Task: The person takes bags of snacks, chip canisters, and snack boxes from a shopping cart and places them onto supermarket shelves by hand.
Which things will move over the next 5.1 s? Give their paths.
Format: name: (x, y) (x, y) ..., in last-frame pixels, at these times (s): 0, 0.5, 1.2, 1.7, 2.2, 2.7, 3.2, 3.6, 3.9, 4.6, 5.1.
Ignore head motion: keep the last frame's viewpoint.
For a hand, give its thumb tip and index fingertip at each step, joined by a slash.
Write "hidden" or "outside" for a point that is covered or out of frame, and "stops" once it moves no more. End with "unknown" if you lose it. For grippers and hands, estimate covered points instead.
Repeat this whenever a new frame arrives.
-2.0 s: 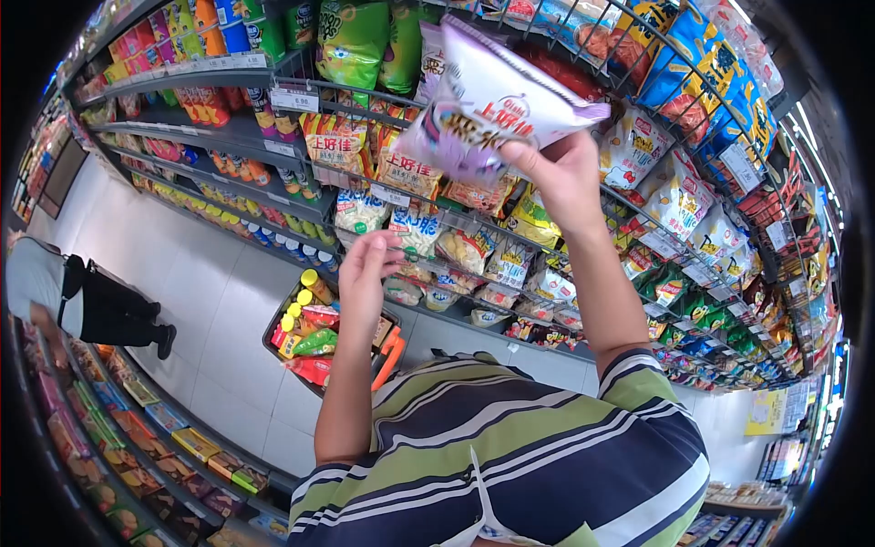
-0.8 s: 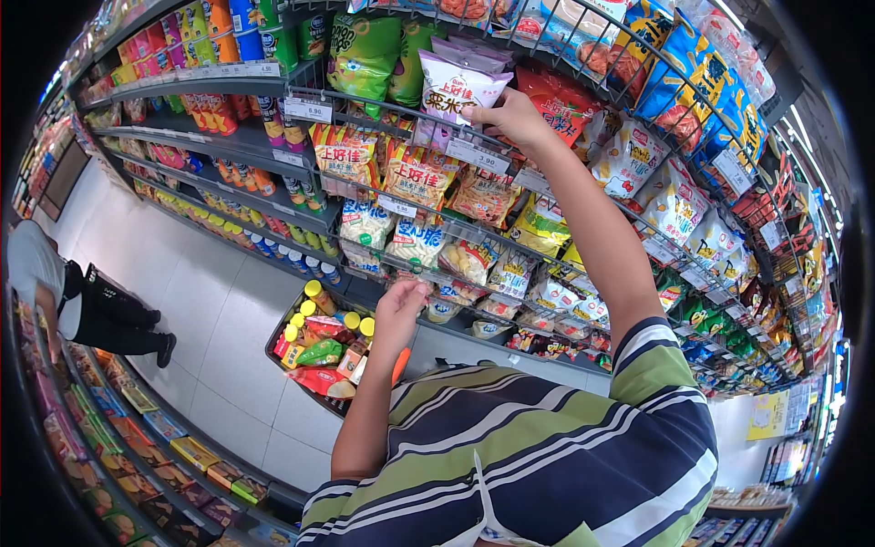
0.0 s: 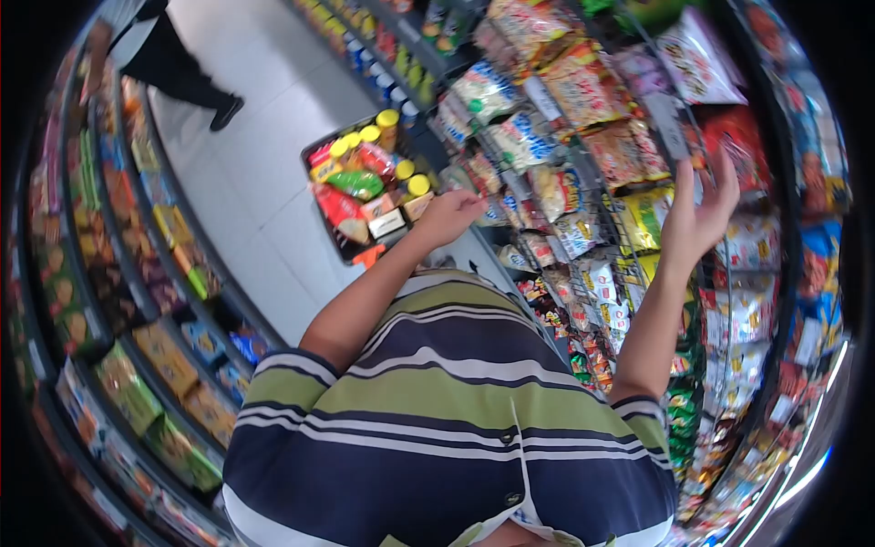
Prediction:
green onion rings bag: (355, 183) (355, 183) (355, 183) (355, 183) (362, 181) (370, 169) (383, 129) (457, 164) (492, 193) (509, 213) (506, 211)
left hand: (481, 209)/(476, 208) (400, 224)/(397, 229) (360, 224)/(354, 228) (345, 189)/(325, 179) (340, 179)/(334, 182) (343, 162)/(341, 164) (335, 106)/(342, 113) (402, 103)/(411, 112) (454, 103)/(452, 121) (507, 145)/(506, 153) unknown
right hand: (683, 159)/(719, 148) (530, 238)/(537, 224) (497, 276)/(503, 267) (496, 311)/(503, 305) (499, 323)/(506, 318) (495, 301)/(503, 296) (467, 210)/(491, 178) (463, 220)/(503, 152) (504, 214)/(515, 184) (529, 233)/(527, 205) (525, 233)/(528, 203)

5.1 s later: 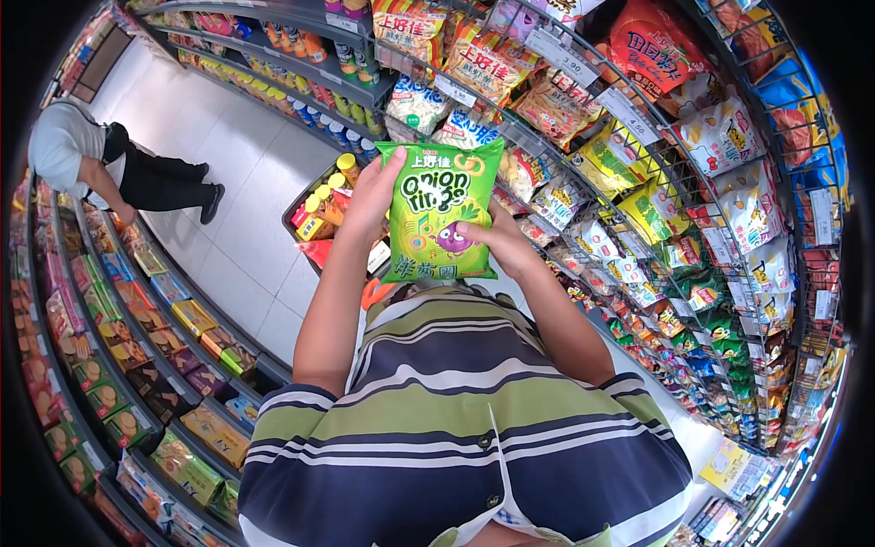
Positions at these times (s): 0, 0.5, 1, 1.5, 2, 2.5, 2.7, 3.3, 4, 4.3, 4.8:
green onion rings bag: (440, 211) (443, 210) (444, 203) (444, 203) (443, 209) (444, 202) (441, 176) outside outside outside outside
right hand: (457, 225)/(463, 195) (458, 229)/(466, 193) (456, 228)/(466, 190) (456, 228)/(466, 191) (455, 230)/(464, 196) (457, 220)/(462, 187) (456, 197)/(464, 164) outside outside outside outside

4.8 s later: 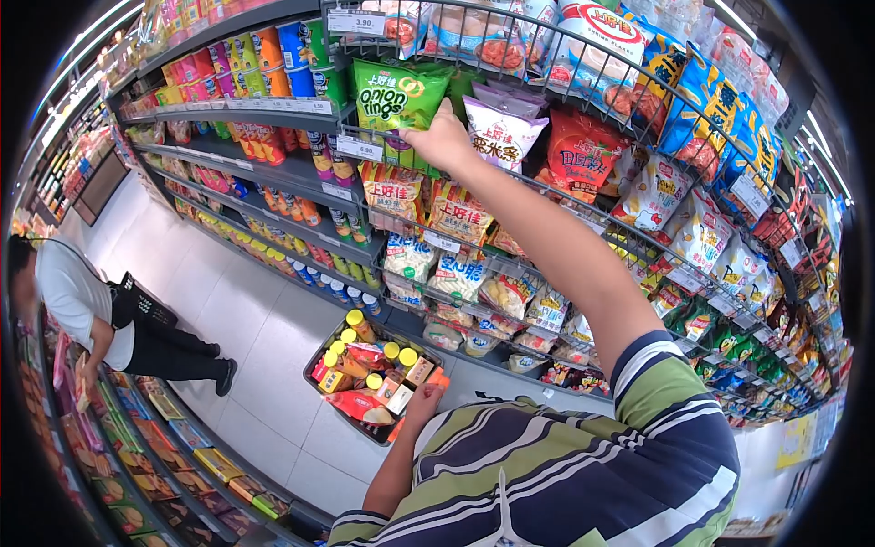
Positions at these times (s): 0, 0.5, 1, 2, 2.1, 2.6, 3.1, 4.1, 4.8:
right hand: (402, 134)/(442, 104) (439, 157)/(445, 142) (492, 122)/(490, 108) (446, 93)/(436, 98) (441, 100)/(438, 104) (427, 113)/(428, 116) (428, 109)/(433, 108) (428, 113)/(431, 111) (424, 113)/(425, 115)

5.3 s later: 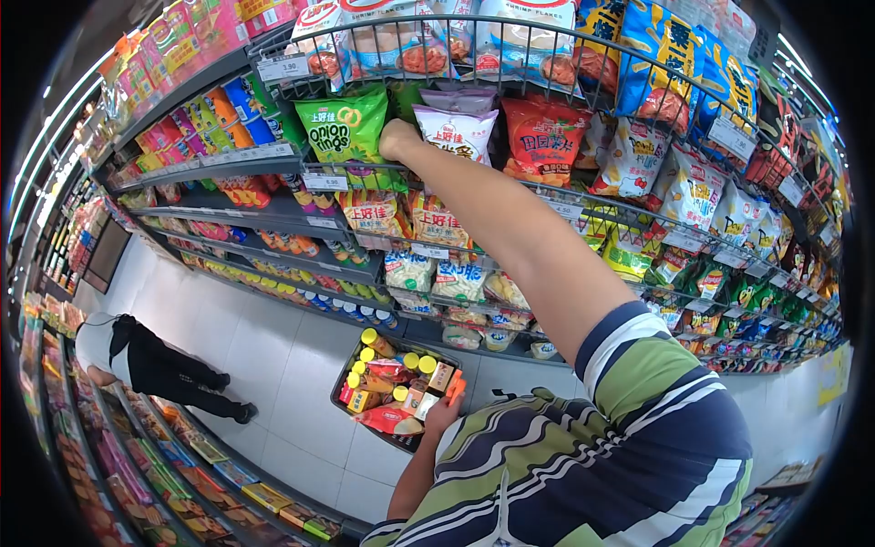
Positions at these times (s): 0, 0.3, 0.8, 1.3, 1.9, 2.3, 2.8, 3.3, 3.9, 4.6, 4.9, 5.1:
left hand: (462, 394)/(454, 403) (462, 394)/(453, 403) (463, 395)/(454, 402) (461, 394)/(452, 404) (461, 394)/(451, 405) (461, 394)/(451, 405) (461, 394)/(453, 404) (461, 394)/(451, 406) (462, 394)/(453, 404) (374, 331)/(405, 324) (370, 444)/(423, 462) (407, 436)/(437, 460)
right hand: (385, 146)/(389, 142) (383, 158)/(384, 153) (418, 184)/(416, 167) (356, 167)/(354, 148) (354, 152)/(354, 118) (359, 145)/(357, 115) (356, 148)/(353, 123) (369, 163)/(365, 140) (475, 186)/(486, 174) (498, 240)/(499, 229) (515, 343)/(515, 339) (557, 371)/(560, 367)

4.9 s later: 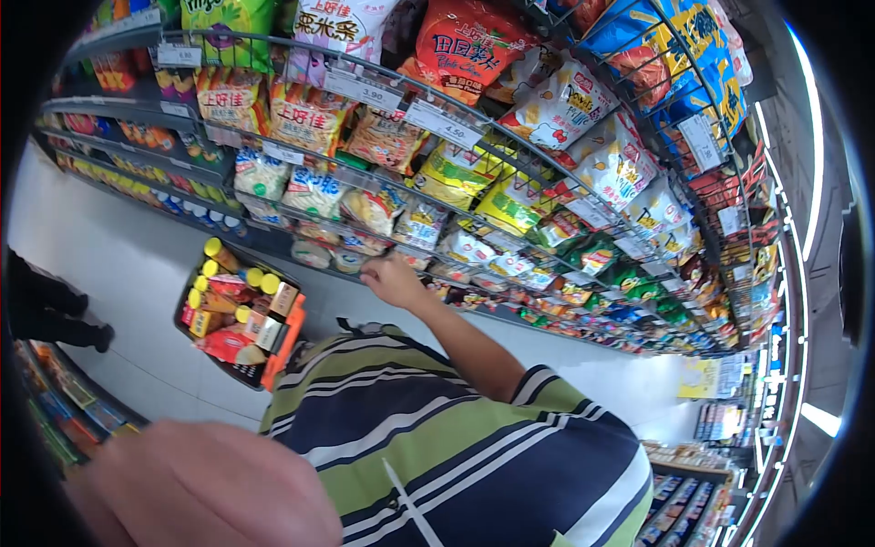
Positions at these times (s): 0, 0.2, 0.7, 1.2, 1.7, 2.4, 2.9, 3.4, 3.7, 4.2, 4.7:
shopping cart with orange handle: (239, 312) (239, 312) (239, 312) (239, 312) (239, 312) (239, 312) (228, 315) (228, 315) (223, 314) (212, 305) (209, 314)
right hand: (364, 279)/(365, 273) (410, 312)/(414, 308) (405, 316)/(409, 322) (376, 304)/(378, 307) (385, 313)/(389, 316) (389, 318)/(391, 319) (346, 312)/(349, 311) (298, 338)/(304, 331) (288, 324)/(302, 324) (244, 285)/(252, 282) (217, 298)/(220, 271)

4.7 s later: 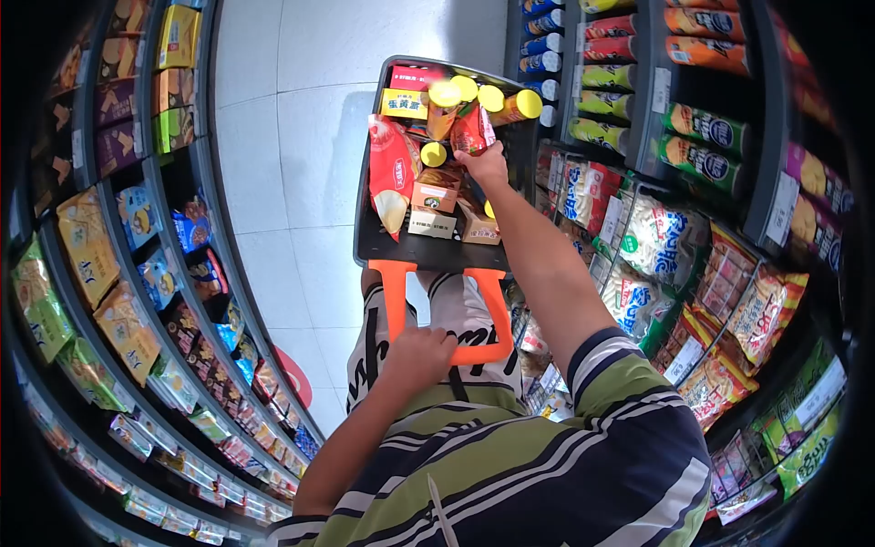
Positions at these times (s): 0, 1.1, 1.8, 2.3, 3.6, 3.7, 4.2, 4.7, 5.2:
red potato chip bag: (472, 130) (597, 227) outside (681, 532) (686, 514) (685, 519) (689, 544) outside outside
shopping cart with orange handle: (440, 167) (466, 177) (479, 181) (482, 191) stops
left hand: (443, 354)/(440, 351) (469, 346)/(453, 325) (468, 329)/(449, 313) (473, 340)/(455, 318) stops
right hand: (458, 153)/(496, 145) (611, 290)/(616, 268) outside outside (682, 536)/(683, 531) (681, 541)/(683, 535) (685, 544)/outside (715, 516)/(740, 528) (722, 510)/(745, 523)

